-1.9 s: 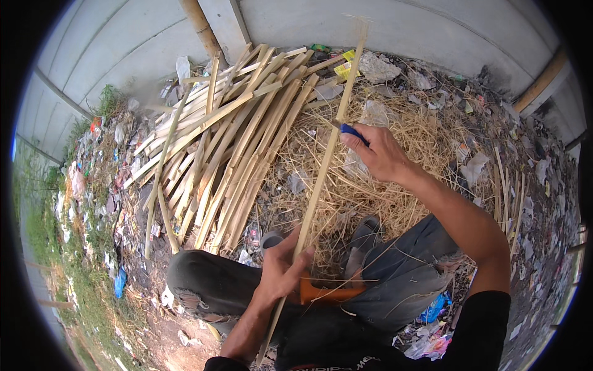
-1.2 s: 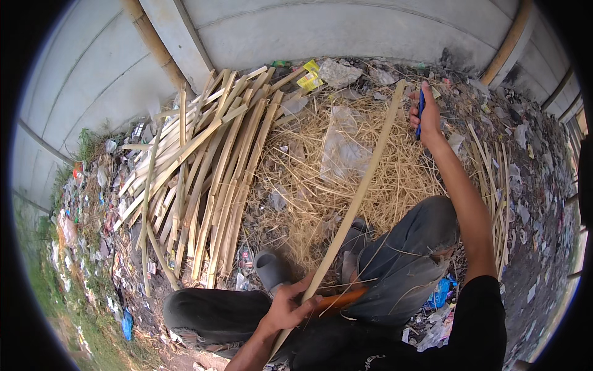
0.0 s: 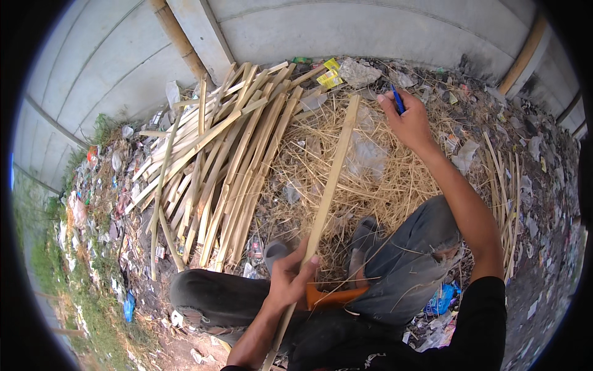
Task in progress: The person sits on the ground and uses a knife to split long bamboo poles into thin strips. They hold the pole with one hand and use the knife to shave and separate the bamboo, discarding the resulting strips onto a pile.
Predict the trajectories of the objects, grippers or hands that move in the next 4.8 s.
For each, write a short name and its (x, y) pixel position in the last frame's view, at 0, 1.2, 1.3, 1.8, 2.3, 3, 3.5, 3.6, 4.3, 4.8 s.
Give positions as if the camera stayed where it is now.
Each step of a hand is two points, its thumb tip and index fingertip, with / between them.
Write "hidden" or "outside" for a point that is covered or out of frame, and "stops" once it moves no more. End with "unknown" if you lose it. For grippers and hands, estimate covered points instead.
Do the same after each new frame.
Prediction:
long bamboo strip: (321, 220) (284, 219) (284, 221) (297, 220) (294, 219) (292, 209) (281, 215) (281, 217) (282, 216) (286, 221)
blue utility knife: (398, 102) (298, 221) (302, 181) (324, 138) (314, 180) (317, 152) (295, 242) (292, 221) (295, 225) (299, 178)
left hand: (316, 258)/(309, 237) (286, 244)/(278, 225) (285, 246)/(279, 227) (294, 257)/(289, 236) (294, 256)/(286, 234) (293, 265)/(286, 241) (282, 257)/(276, 236) (284, 257)/(277, 238) (278, 252)/(285, 233) (274, 252)/(294, 237)
right hand: (378, 99)/(383, 100) (296, 227)/(313, 214) (299, 189)/(317, 182) (319, 145)/(334, 146) (310, 189)/(323, 180) (311, 158)/(328, 157) (294, 247)/(309, 226) (288, 227)/(303, 208) (293, 234)/(309, 212) (291, 192)/(309, 179)

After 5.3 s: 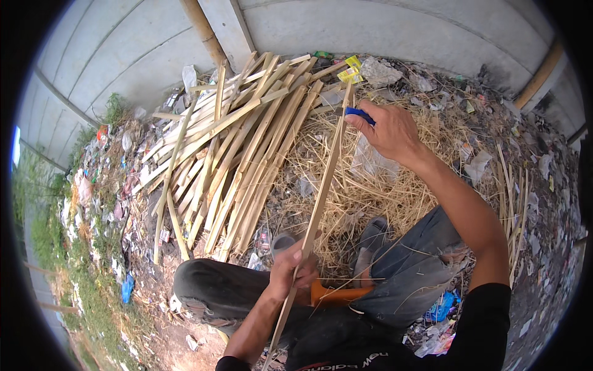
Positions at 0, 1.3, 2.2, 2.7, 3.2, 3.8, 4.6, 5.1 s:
long bamboo strip: (317, 215) (319, 227) (318, 221) (312, 213) (310, 216) (309, 216) (325, 215) (319, 208)
blue utility knife: (358, 114) (363, 133) (349, 159) (387, 147) (339, 162) (330, 189) (367, 130) (374, 124)
left hand: (298, 249)/(318, 234) (307, 254)/(319, 237) (311, 253)/(313, 229) (302, 251)/(308, 230) (299, 254)/(307, 233) (302, 253)/(308, 232) (310, 256)/(316, 233) (308, 254)/(313, 232)
right hand: (348, 120)/(362, 116) (350, 135)/(356, 129) (333, 169)/(345, 158) (380, 165)/(392, 137) (330, 173)/(346, 175) (328, 196)/(340, 188) (355, 129)/(364, 126) (356, 122)/(368, 138)

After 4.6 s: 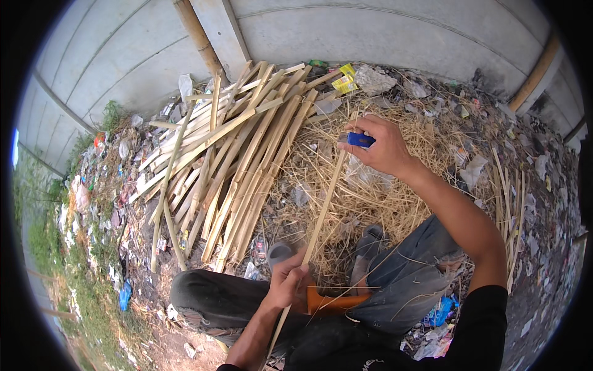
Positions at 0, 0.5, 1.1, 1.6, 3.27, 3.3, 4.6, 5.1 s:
long bamboo strip: (319, 225) (313, 219) (354, 209) (342, 207) (316, 199) (316, 198) (342, 186) (324, 191)
blue utility knife: (359, 140) (367, 134) (403, 103) (390, 111) (326, 163) (324, 165) (371, 109) (365, 111)
left hand: (305, 266)/(311, 243) (303, 264)/(308, 242) (332, 294)/(335, 262) (324, 279)/(318, 253) (308, 274)/(307, 245) (307, 274)/(306, 245) (320, 281)/(318, 252) (305, 276)/(308, 249)
right hand: (347, 139)/(356, 136) (348, 132)/(360, 148) (389, 97)/(393, 116) (389, 105)/(393, 112) (334, 157)/(342, 164) (329, 164)/(338, 169) (361, 111)/(374, 130) (360, 113)/(365, 120)

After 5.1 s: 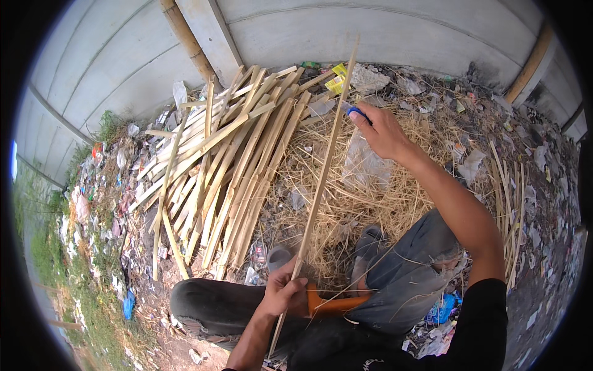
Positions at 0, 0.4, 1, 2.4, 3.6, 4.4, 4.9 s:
long bamboo strip: (319, 195) (347, 203) (302, 196) (337, 193) (302, 193) (301, 203) (301, 210)
blue utility knife: (356, 112) (392, 95) (301, 231) (362, 108) (302, 213) (309, 234) (309, 230)
left hand: (303, 280)/(305, 253) (315, 292)/(319, 263) (300, 269)/(300, 240) (308, 292)/(321, 262) (299, 271)/(305, 246) (302, 266)/(306, 244) (302, 262)/(307, 250)
right hand: (351, 114)/(357, 120) (392, 97)/(396, 107) (303, 231)/(315, 225) (362, 108)/(368, 122) (300, 221)/(314, 219) (293, 227)/(316, 243) (292, 238)/(321, 237)

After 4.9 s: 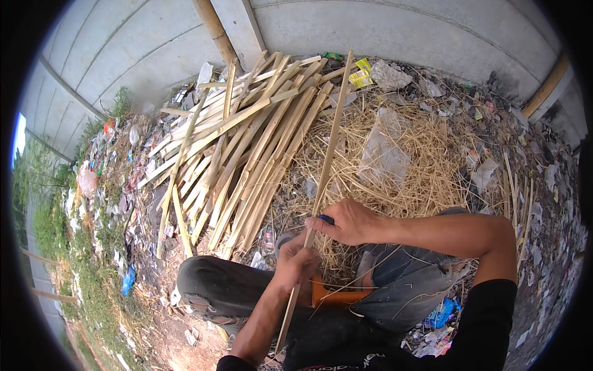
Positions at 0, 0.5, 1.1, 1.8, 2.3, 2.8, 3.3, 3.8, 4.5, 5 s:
long bamboo strip: (319, 198) (306, 198) (294, 202) (302, 191) (287, 190) (304, 197) (312, 196) (316, 188) (325, 200) (233, 214)
blue utility knife: (325, 219) (325, 210) (338, 176) (316, 215) (347, 164) (322, 236) (309, 225) (309, 224) (321, 204) (352, 182)
left hand: (314, 251)/(320, 239) (309, 246)/(311, 222) (308, 239)/(291, 219) (313, 243)/(294, 220) (304, 239)/(281, 217) (314, 243)/(303, 218) (316, 243)/(311, 235) (314, 240)/(310, 234) (321, 253)/(326, 223) (248, 230)/(243, 220)
right hand: (308, 224)/(336, 227) (313, 226)/(331, 214) (351, 189)/(350, 173) (311, 227)/(319, 208) (337, 173)/(334, 150) (319, 223)/(312, 219) (320, 227)/(313, 216) (322, 227)/(310, 221) (318, 229)/(307, 222) (342, 205)/(339, 192)

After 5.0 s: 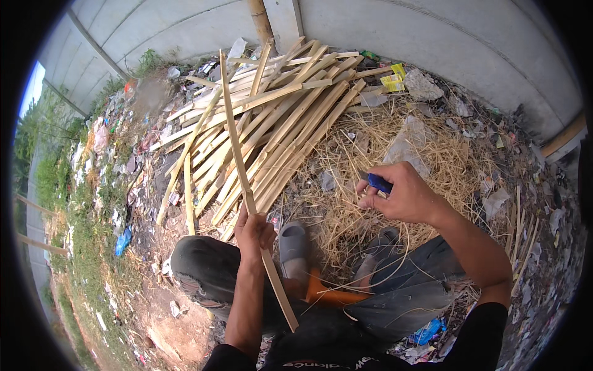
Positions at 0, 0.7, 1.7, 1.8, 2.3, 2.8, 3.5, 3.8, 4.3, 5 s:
long bamboo strip: (247, 193) (320, 177) (327, 181) (334, 185) (357, 203) (367, 217) (319, 158) (321, 136) (312, 100) (309, 204)
blue utility knife: (378, 183) (341, 194) (343, 179) (358, 161) (421, 104) (464, 115) (403, 141) (373, 183) (369, 183) (357, 172)
left hand: (260, 212)/(257, 200) (307, 221)/(319, 204) (316, 232)/(320, 210) (318, 235)/(322, 213) (315, 281)/(321, 256) (291, 308)/(303, 287) (332, 223)/(303, 185) (331, 195)/(304, 161) (297, 173)/(243, 128) (296, 247)/(296, 219)
right hand: (363, 204)/(363, 190) (336, 202)/(349, 201) (340, 182)/(353, 182) (347, 173)/(360, 173) (420, 102)/(424, 119) (459, 109)/(465, 126) (376, 153)/(385, 153) (351, 198)/(344, 186) (360, 188)/(360, 178) (361, 180)/(369, 166)

